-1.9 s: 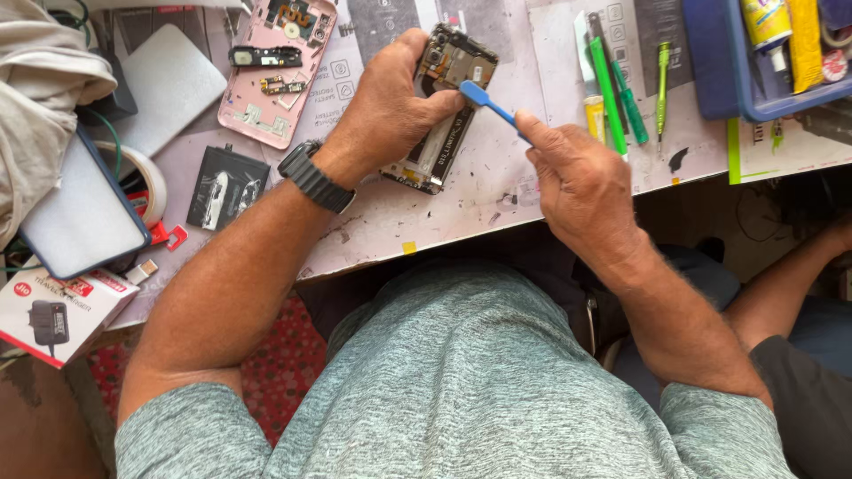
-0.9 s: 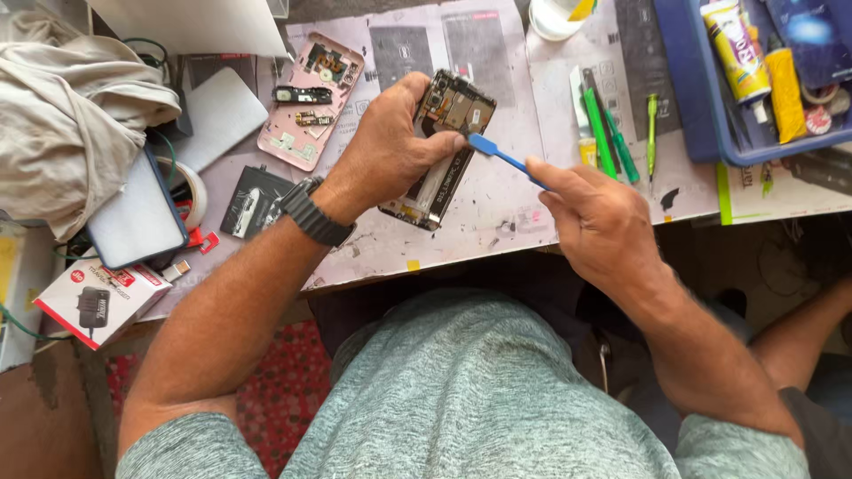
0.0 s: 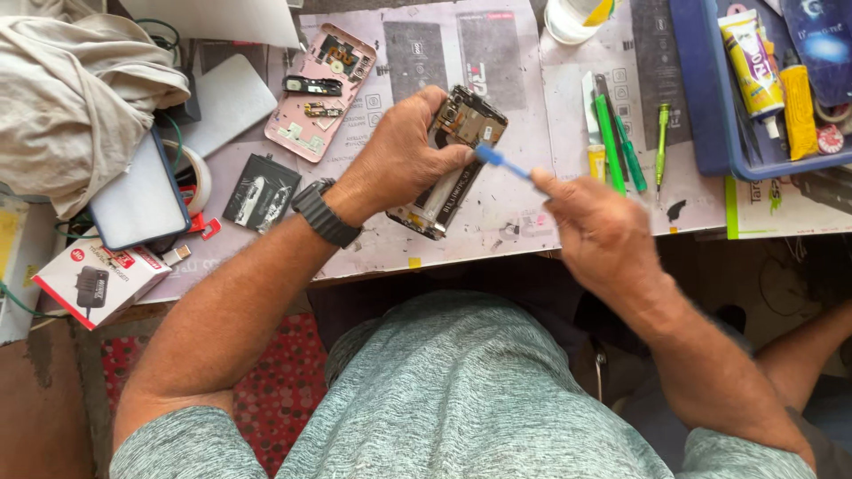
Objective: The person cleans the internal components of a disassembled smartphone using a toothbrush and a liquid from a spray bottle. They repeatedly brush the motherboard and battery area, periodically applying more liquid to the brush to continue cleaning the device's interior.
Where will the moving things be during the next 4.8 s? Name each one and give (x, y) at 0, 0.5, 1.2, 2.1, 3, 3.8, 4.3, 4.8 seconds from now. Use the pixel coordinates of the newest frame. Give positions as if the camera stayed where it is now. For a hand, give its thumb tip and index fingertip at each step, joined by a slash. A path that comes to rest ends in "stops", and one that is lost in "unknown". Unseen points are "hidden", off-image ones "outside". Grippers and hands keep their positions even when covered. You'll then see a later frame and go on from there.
disassembled smartphone chassis: (447, 162) (446, 166) (456, 165) (456, 171) (470, 181) (473, 161) stops
blue toothbrush: (539, 184) (550, 176) (552, 163) (530, 178) (573, 126) (639, 120) (612, 47) (603, 20)
left hand: (478, 153)/(460, 134) (474, 158)/(458, 136) (454, 154)/(476, 121) (453, 137)/(477, 130) (462, 161)/(459, 131) outside outside outside
right hand: (548, 202)/(537, 168) (551, 200)/(544, 167) (550, 188)/(547, 151) (534, 201)/(531, 164) (580, 122)/(566, 93) (639, 133)/(654, 92) (616, 58)/(618, 5) (605, 12)/outside

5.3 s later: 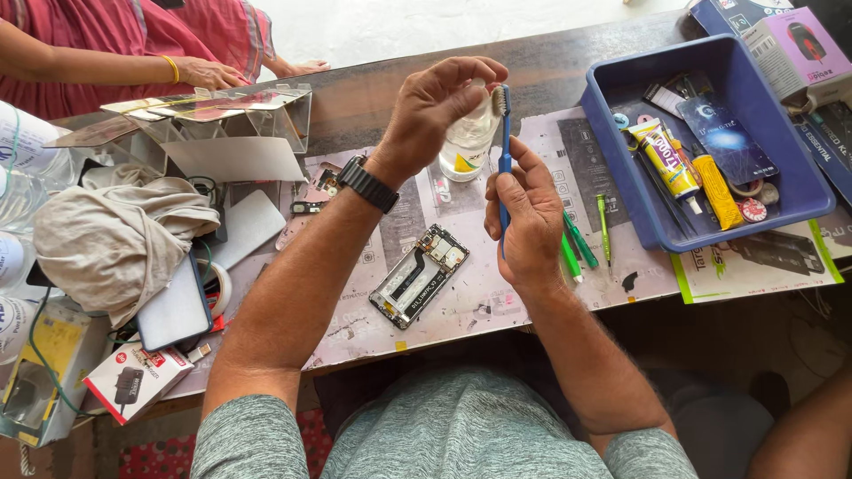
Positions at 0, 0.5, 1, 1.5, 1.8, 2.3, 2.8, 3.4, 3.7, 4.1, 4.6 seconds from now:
disassembled smartphone chassis: (419, 275) (419, 275) (419, 275) (419, 275) (384, 301) (382, 295) (411, 292) (387, 290) (382, 290) (375, 290) (389, 278)
blue toothbrush: (505, 168) (499, 162) (543, 214) (473, 301) (434, 274) (423, 247) (501, 236) (322, 261) (363, 244) (408, 226) (453, 208)
left hand: (479, 90)/(492, 81) (478, 74)/(493, 74) (494, 132)/(468, 75) (446, 184)/(421, 179) (414, 330)/(377, 277) (395, 321)/(373, 277) (416, 282)/(405, 259) (396, 281)/(402, 243) (385, 281)/(398, 258) (371, 282)/(388, 258) (381, 276)/(406, 239)
right hand: (501, 168)/(501, 128) (489, 172)/(495, 131) (559, 218)/(540, 194) (487, 314)/(476, 282) (421, 295)/(419, 271) (409, 266)/(417, 240) (480, 226)/(475, 204) (284, 245)/(270, 248) (398, 207)/(384, 186) (426, 227)/(403, 204) (428, 238)/(432, 215)

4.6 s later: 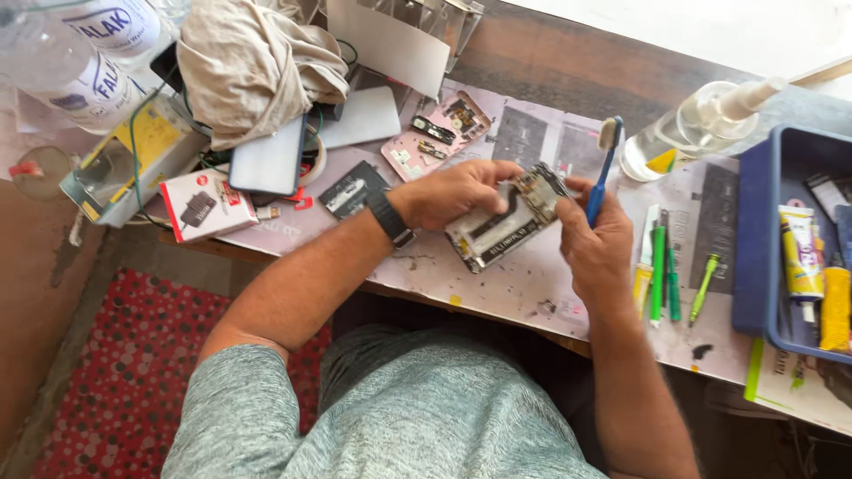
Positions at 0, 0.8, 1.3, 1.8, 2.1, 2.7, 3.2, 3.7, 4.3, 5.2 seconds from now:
disassembled smartphone chassis: (509, 217) (504, 236) (514, 243) (513, 245) (507, 247) (511, 247) (509, 248) (504, 249) (508, 247) (523, 232)
blue toothbrush: (600, 184) (577, 260) (561, 273) (569, 274) (563, 253) (550, 246) (551, 255) (545, 261) (550, 272) (546, 276)
left hand: (501, 211)/(536, 190) (517, 216)/(528, 221) (516, 222)/(539, 208) (522, 225)/(542, 216) (512, 232)/(534, 220) (515, 223)/(531, 227) (522, 219)/(524, 230) (519, 220)/(522, 232) (514, 222)/(521, 229) (526, 198)/(536, 201)
right hand: (560, 199)/(572, 181) (552, 276)/(581, 241) (551, 284)/(563, 248) (563, 285)/(566, 260) (563, 271)/(554, 253) (524, 265)/(533, 232) (551, 274)/(543, 244) (548, 275)/(538, 250) (539, 286)/(551, 247) (539, 290)/(546, 255)

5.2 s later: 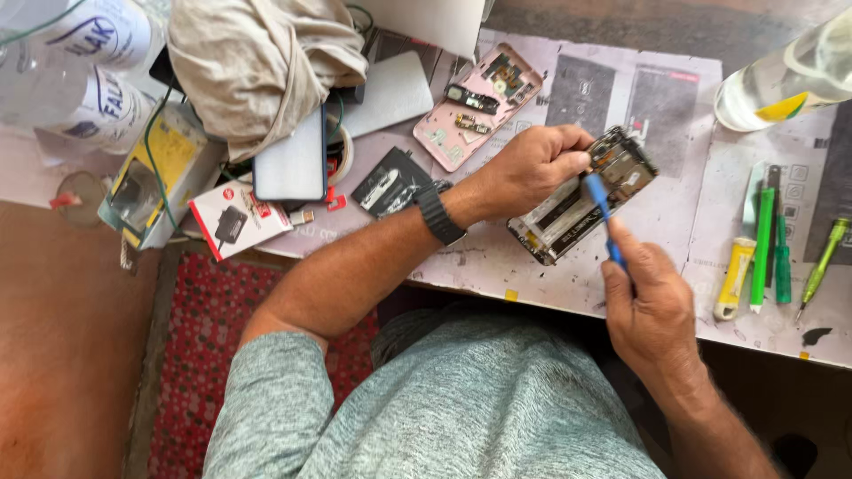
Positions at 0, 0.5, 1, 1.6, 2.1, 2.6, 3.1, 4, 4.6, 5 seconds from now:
disassembled smartphone chassis: (583, 196) (565, 195) (571, 193) (571, 186) (569, 193) (567, 197) (560, 201) stops
blue toothbrush: (614, 246) (620, 229) (604, 220) (601, 218) (606, 220) (633, 188) (646, 202) (654, 224) (623, 217) (638, 190)
left hand: (585, 154)/(597, 156) (561, 157)/(581, 156) (563, 157)/(584, 156) (561, 156)/(579, 153) (558, 153)/(575, 148) (561, 164)/(578, 149) (556, 164)/(577, 161) (550, 160)/(571, 157) (554, 162)/(576, 158) (560, 167)/(581, 159)
right hand: (606, 262)/(613, 222) (622, 251)/(625, 217) (601, 254)/(607, 215) (599, 247)/(605, 209) (605, 253)/(609, 214) (628, 222)/(633, 182) (647, 224)/(643, 192) (657, 241)/(652, 212) (636, 243)/(622, 213) (641, 213)/(634, 184)

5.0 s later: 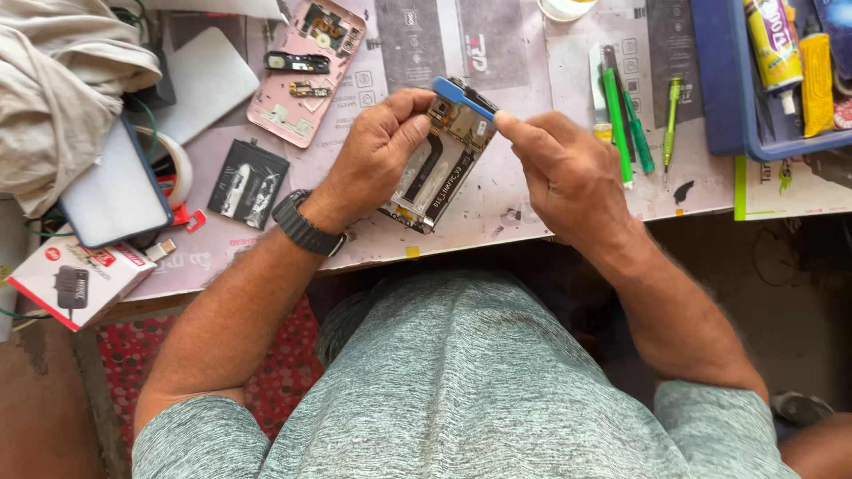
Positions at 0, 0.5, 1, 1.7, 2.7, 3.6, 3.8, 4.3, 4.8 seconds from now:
disassembled smartphone chassis: (438, 154) (447, 160) (446, 161) (447, 164) (444, 158) (444, 141) (444, 136) (438, 156) (445, 150)
blue toothbrush: (509, 126) (512, 127) (517, 125) (534, 132) (547, 141) (548, 147) (536, 153) (495, 127) (525, 200)
left hand: (428, 122)/(448, 108) (430, 148)/(455, 108) (427, 162)/(456, 115) (429, 162)/(456, 117) (429, 157)/(454, 109) (427, 143)/(443, 88) (425, 135)/(439, 83) (466, 150)/(442, 130) (463, 152)/(442, 126)
right hand: (519, 148)/(502, 121) (518, 144)/(497, 117) (537, 141)/(508, 116) (541, 147)/(526, 126) (560, 152)/(541, 138) (557, 165)/(545, 136) (543, 174)/(539, 140) (508, 153)/(499, 118) (535, 220)/(533, 196)

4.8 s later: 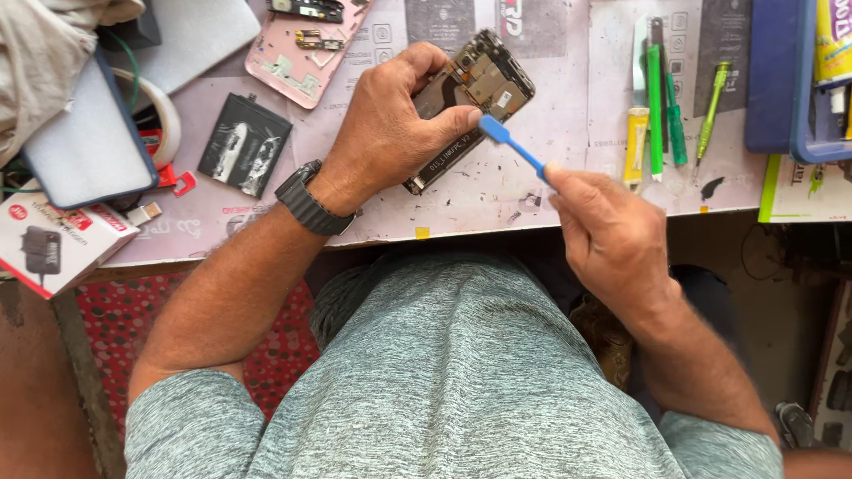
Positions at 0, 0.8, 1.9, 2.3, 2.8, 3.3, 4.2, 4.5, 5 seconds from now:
disassembled smartphone chassis: (461, 113) (460, 91) (454, 79) (453, 79) (459, 79) stops
blue toothbrush: (546, 174) (542, 147) (535, 102) (550, 99) (525, 90) (553, 99) (529, 109) (515, 96) (517, 99)
left hand: (481, 117)/(458, 85) (483, 93)/(457, 63) (478, 79)/(446, 50) (477, 83)/(448, 49) (442, 54)/(448, 41) (443, 33)/(450, 50) (445, 40)/(457, 42) stops
right hand: (554, 198)/(556, 171) (549, 177)/(548, 144) (552, 130)/(540, 97) (557, 130)/(561, 89) (536, 119)/(534, 83) (556, 127)/(563, 90) (539, 133)/(545, 105) (525, 134)/(522, 95) (527, 137)/(524, 99)

